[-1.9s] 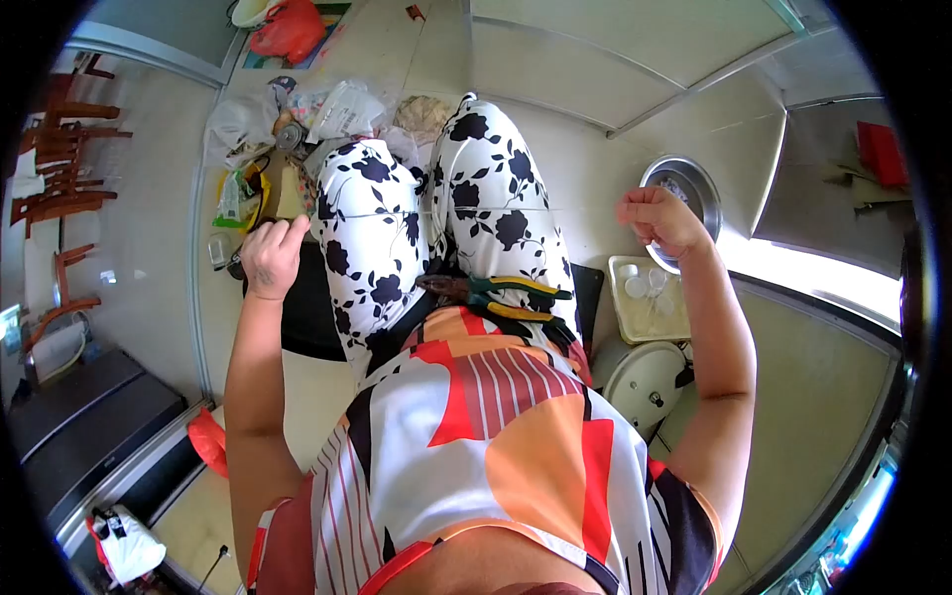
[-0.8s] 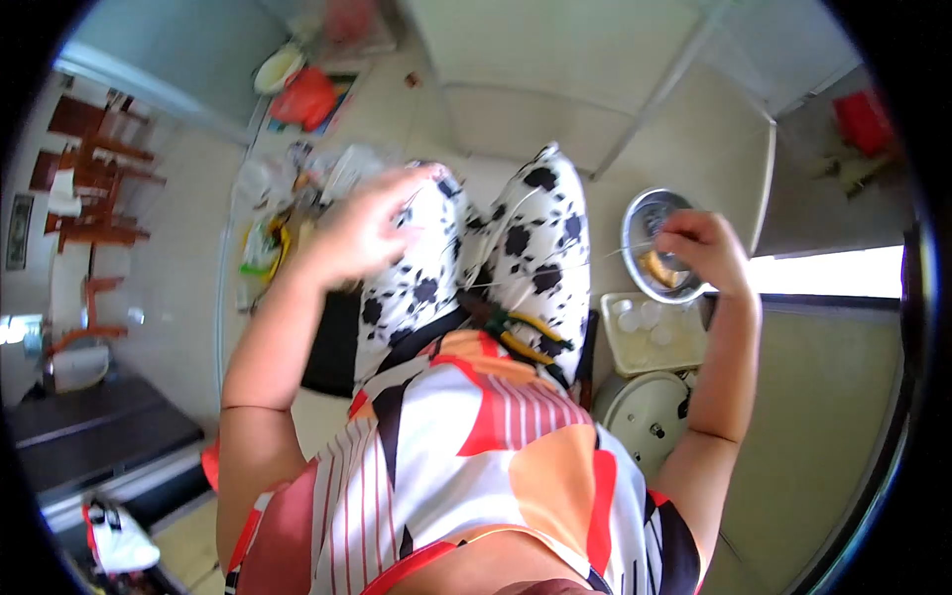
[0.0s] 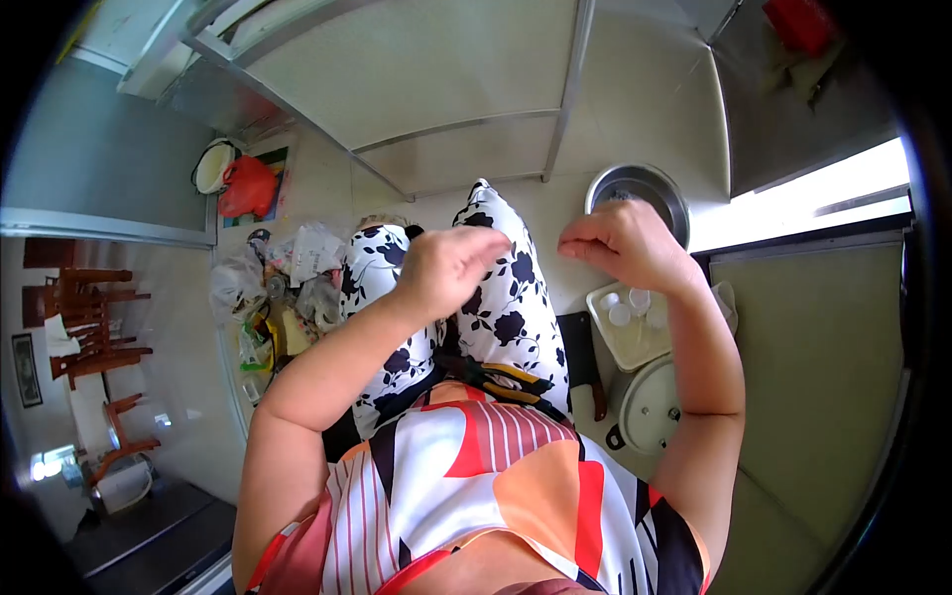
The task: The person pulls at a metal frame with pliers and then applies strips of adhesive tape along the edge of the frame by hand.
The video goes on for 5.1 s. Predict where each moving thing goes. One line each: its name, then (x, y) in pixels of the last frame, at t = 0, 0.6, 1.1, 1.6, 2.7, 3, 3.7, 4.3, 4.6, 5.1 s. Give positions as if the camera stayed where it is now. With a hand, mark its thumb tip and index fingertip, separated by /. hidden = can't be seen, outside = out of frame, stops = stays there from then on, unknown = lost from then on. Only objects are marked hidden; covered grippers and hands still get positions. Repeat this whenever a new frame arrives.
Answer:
green and yellow pliers: (491, 378) (491, 378) (474, 365) (496, 315) (320, 187) (379, 190) (614, 120) (644, 124) (605, 119) (617, 117)
thin metal wire: (535, 247) (377, 174) (264, 242) (260, 214) hidden hidden hidden hidden hidden hidden
left hand: (501, 253)/(505, 244) (356, 156)/(360, 152) (264, 252)/(270, 248) (264, 232)/(272, 232) (319, 93)/(326, 95) (314, 96)/(316, 94) (344, 100)/(355, 95) (361, 88)/(368, 88) stops
right hand: (577, 255)/(575, 248) (505, 257)/(501, 252) (489, 380)/(469, 345) (508, 384)/(484, 343) (343, 198)/(353, 201) (379, 212)/(389, 212) (600, 131)/(604, 128) (615, 126)/(621, 124) (595, 130)/(598, 124) (602, 126)/(606, 123)

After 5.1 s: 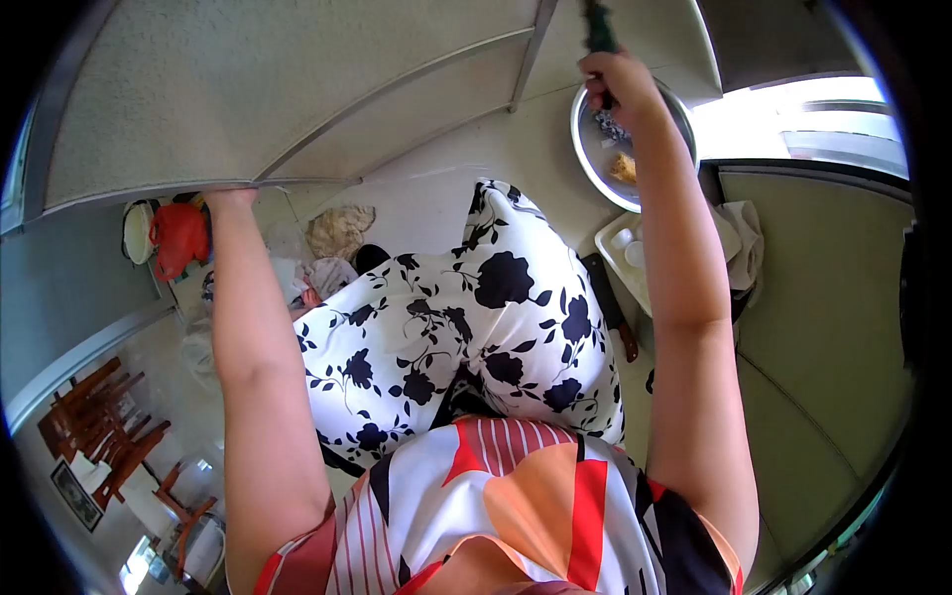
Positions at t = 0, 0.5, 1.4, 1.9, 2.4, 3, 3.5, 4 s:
green and yellow pliers: (599, 37) (599, 69) (522, 109) (528, 120) (544, 193) (535, 193) stops
thin metal wire: hidden hidden hidden hidden (347, 271) (477, 135) (505, 113) (513, 112)
left hand: (207, 135)/(227, 119) (221, 175)/(232, 165) (298, 160)/(308, 155) (304, 163)/(316, 159) (342, 230)/(341, 232) (467, 145)/(467, 149) (500, 120)/(499, 121) (502, 116)/(502, 119)
right hand: (583, 62)/(587, 52) (575, 98)/(585, 92) (524, 125)/(527, 125) (526, 136)/(530, 134) (556, 214)/(559, 196) (539, 129)/(537, 120) (526, 93)/(517, 74) (531, 86)/(529, 85)

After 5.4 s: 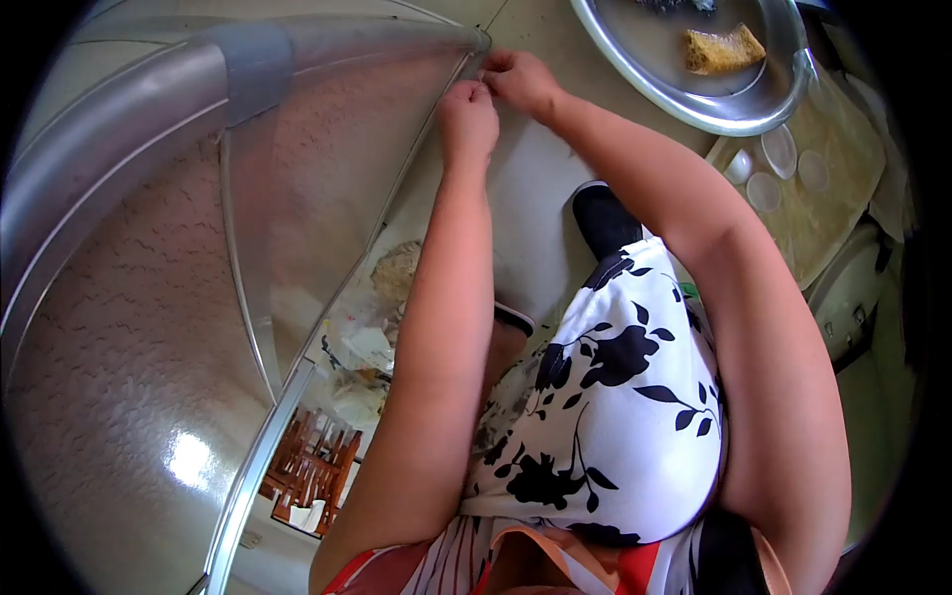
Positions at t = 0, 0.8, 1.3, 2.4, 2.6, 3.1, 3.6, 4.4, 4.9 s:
green and yellow pliers: (589, 145) (589, 145) (589, 145) (589, 145) (589, 145) (590, 145) (580, 135) (556, 113) (542, 84)
thin metal wire: (482, 80) (505, 84) (533, 166) (500, 74) (507, 112) (520, 205) (523, 112) (523, 122) (531, 120)
left hand: (479, 87)/(485, 93) (513, 91)/(523, 95) (478, 94)/(483, 92) (474, 61)/(475, 61) (490, 49)/(494, 54) (518, 133)/(525, 122) (536, 150)/(520, 116) (546, 171)/(520, 131) (559, 172)/(526, 126)
right hand: (481, 78)/(483, 77) (474, 75)/(477, 78) (479, 76)/(483, 79) (495, 76)/(490, 72) (489, 83)/(479, 86) (617, 188)/(620, 158) (592, 169)/(599, 153) (578, 165)/(552, 124) (573, 134)/(553, 92)

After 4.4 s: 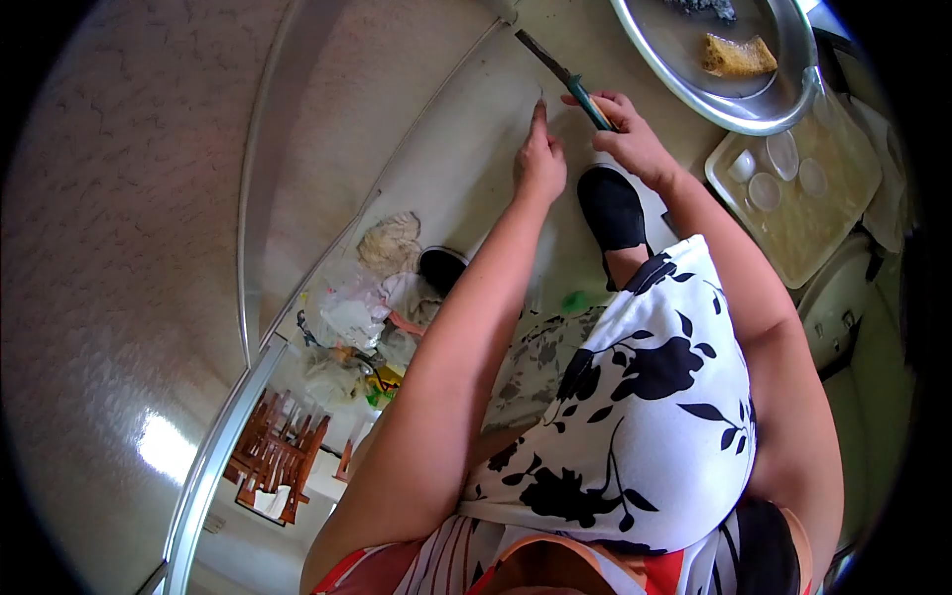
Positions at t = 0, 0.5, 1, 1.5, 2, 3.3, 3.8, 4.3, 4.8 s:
green and yellow pliers: (577, 89) (566, 61) (565, 72) (601, 86) (569, 62) (579, 91) (570, 81) (558, 68) (555, 82)
thin metal wire: (541, 95) (551, 94) (546, 96) (545, 97) (553, 102) (551, 124) (572, 144) (527, 259) (568, 143)
left hand: (560, 146)/(537, 103) (573, 147)/(545, 98) (572, 152)/(541, 103) (571, 155)/(540, 108) (589, 163)/(549, 112) (555, 191)/(551, 159) (588, 193)/(579, 163) (616, 192)/(615, 188) (586, 197)/(569, 154)
right hand: (598, 138)/(576, 97) (595, 109)/(581, 66) (576, 109)/(575, 95) (612, 133)/(596, 112) (600, 106)/(588, 73) (589, 124)/(572, 103) (601, 131)/(589, 87) (584, 111)/(576, 77) (580, 91)/(569, 103)

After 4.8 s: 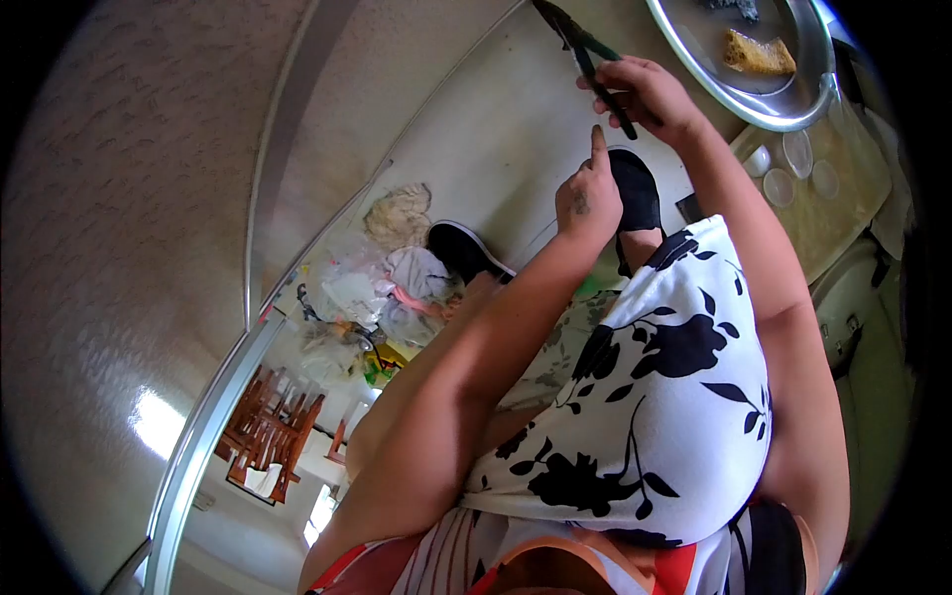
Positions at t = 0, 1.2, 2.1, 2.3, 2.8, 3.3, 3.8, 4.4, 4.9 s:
green and yellow pliers: (586, 54) (594, 38) (580, 61) (610, 50) (593, 42) (593, 39) (589, 55) (593, 45) (590, 43)
thin metal wire: (591, 119) (607, 125) (565, 120) (564, 116) (594, 126) (601, 129) (597, 145) (594, 135) (608, 143)
left hand: (606, 173)/(591, 130) (619, 198)/(595, 144) (586, 195)/(566, 152) (574, 193)/(556, 152) (609, 196)/(585, 153) (611, 199)/(589, 152) (606, 199)/(595, 177) (605, 205)/(601, 206) (613, 210)/(611, 215)
right hand: (607, 67)/(595, 79) (616, 76)/(609, 49) (611, 67)/(584, 76) (619, 89)/(613, 71) (614, 79)/(613, 59) (613, 66)/(619, 63) (610, 60)/(602, 73) (614, 88)/(611, 59) (603, 84)/(610, 71)

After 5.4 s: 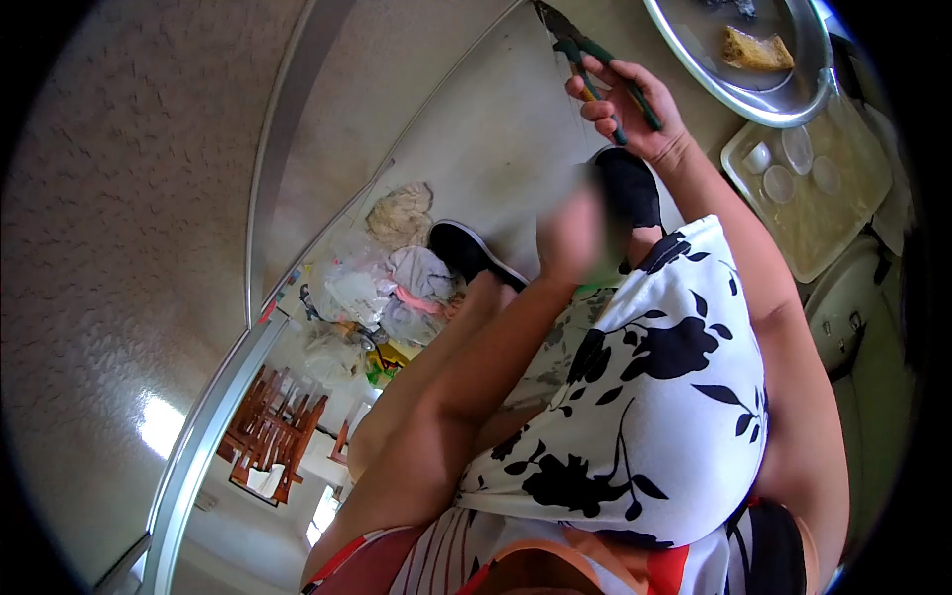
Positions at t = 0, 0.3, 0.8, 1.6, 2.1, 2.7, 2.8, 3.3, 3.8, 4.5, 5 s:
green and yellow pliers: (586, 58) (608, 44) (591, 47) (625, 83) (643, 139) (611, 90) stops
thin metal wire: (576, 140) (576, 156) (603, 154) (554, 122) (435, 128) (393, 233) (397, 220) (395, 178) (375, 179) (356, 205) (362, 199)
left hand: (592, 203)/(591, 200) (588, 204)/(586, 203) (606, 203)/(601, 210) (547, 209)/(554, 208) (397, 184)/(401, 186) (380, 245)/(383, 234) (367, 250)/(369, 238) (357, 204)/(348, 187) (346, 187)/(332, 168) (331, 207)/(339, 196) (367, 215)/(364, 200)
right hand: (618, 64)/(586, 64) (615, 82)/(613, 50) (602, 82)/(607, 63) (629, 122)/(623, 112) (606, 121)/(600, 97) (395, 233)/(399, 227) (413, 202)/(417, 197) (439, 163)/(445, 156) (392, 171)/(393, 164) (410, 177)/(384, 152) (396, 198)/(405, 181)

